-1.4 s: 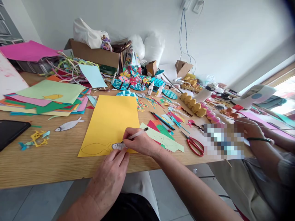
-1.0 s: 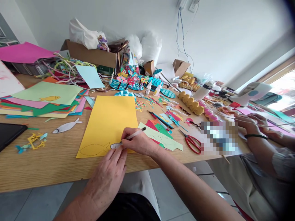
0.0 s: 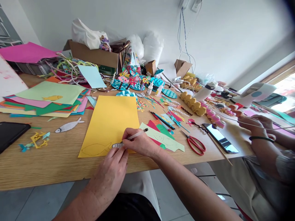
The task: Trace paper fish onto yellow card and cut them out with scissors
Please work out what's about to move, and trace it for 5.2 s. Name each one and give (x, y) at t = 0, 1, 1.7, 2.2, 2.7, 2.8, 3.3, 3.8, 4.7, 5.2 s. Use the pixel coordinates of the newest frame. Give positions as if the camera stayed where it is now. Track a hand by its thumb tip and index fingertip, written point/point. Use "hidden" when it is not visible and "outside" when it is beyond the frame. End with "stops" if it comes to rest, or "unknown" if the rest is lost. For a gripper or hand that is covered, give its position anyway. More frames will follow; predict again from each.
white pen with black tip: (136, 135) (139, 134) (140, 137) (140, 141) (141, 138) (141, 138) (140, 140) (141, 138) (144, 138) (145, 138)
right hand: (126, 143)/(125, 143) (129, 141)/(128, 141) (130, 141)/(129, 142) (130, 143)/(129, 145) (131, 141)/(130, 142) (131, 141)/(130, 142) (130, 143)/(129, 144) (131, 142)/(130, 144) (135, 142)/(134, 143) (136, 142)/(135, 143)

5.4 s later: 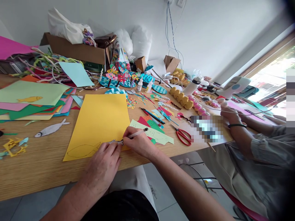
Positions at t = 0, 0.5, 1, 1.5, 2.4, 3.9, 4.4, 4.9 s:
white pen with black tip: (135, 134) (139, 135) (138, 139) (137, 141) (139, 144) stops
right hand: (126, 139)/(124, 140) (129, 139)/(128, 140) (129, 141)/(128, 143) (127, 142)/(126, 144) (128, 145)/(127, 146) stops

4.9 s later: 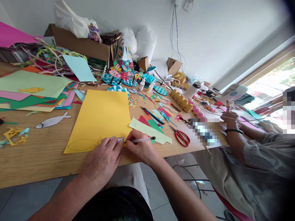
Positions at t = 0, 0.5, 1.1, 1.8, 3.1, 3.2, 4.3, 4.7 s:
left hand: (118, 151)/(122, 144) (116, 149)/(121, 144) (107, 147)/(119, 144) stops

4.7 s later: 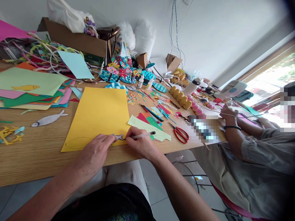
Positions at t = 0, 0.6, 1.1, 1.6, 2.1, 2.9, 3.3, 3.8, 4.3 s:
white pen with black tip: (141, 136) (138, 137) (135, 139) (131, 142) (132, 142) (135, 138) (133, 141) (128, 142) (129, 144)
right hand: (129, 139)/(128, 141) (125, 139)/(124, 141) (123, 140)/(122, 142) (119, 144)/(118, 145) (119, 143)/(117, 145) (125, 139)/(123, 141) (121, 143)/(119, 145) (116, 144)/(115, 147) (118, 145)/(116, 148)

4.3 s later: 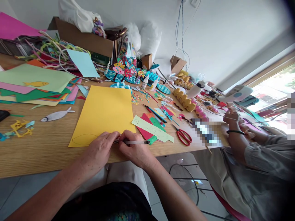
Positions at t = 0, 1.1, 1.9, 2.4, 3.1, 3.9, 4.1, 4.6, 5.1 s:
white pen with black tip: (134, 142) (133, 141) (132, 141) (132, 142) (153, 138) (133, 140) (133, 139) (137, 140) (144, 141)
white striped paper fish: (120, 137) (120, 137) (120, 137) (120, 137) (120, 137) (115, 138) (115, 137) (118, 137) (102, 105)
left hand: (110, 142)/(120, 139) (110, 141)/(120, 140) (111, 141)/(119, 141) (110, 140)/(118, 141) (110, 142)/(120, 139) (105, 141)/(116, 134) (105, 139)/(116, 132) (110, 134)/(118, 132) (100, 104)/(102, 100)
right hand: (123, 144)/(121, 146) (121, 144)/(119, 146) (119, 144)/(119, 146) (120, 143)/(119, 145) (135, 133)/(134, 135) (127, 137)/(122, 132) (128, 137)/(122, 132) (133, 136)/(125, 130) (141, 134)/(135, 128)

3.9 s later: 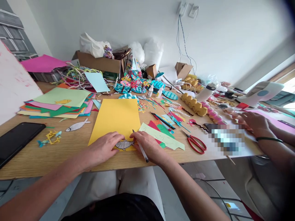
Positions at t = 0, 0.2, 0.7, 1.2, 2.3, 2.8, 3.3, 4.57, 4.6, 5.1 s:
white pen with black tip: (141, 147) (140, 146) (144, 147) (151, 148) (153, 151) (163, 142) (149, 135) (146, 127) (146, 127) (156, 136)
white striped paper fish: (124, 145) (124, 144) (126, 144) (112, 116) (119, 113) (121, 112) (115, 104) (78, 126) stops
left hand: (115, 148)/(125, 141) (115, 146)/(125, 140) (119, 141)/(126, 139) (110, 115)/(112, 111) (118, 113)/(116, 111) (118, 110)/(117, 110) (112, 105)/(111, 104) (73, 123)/(73, 124) (72, 123)/(73, 124) (72, 119)/(74, 119)
right hand: (135, 144)/(130, 139) (135, 144)/(130, 139) (140, 143)/(132, 137) (147, 141)/(142, 135) (149, 147)/(144, 140) (158, 130)/(152, 127) (145, 126)/(137, 122) (141, 120)/(135, 120) (141, 120)/(135, 120) (148, 124)/(142, 124)

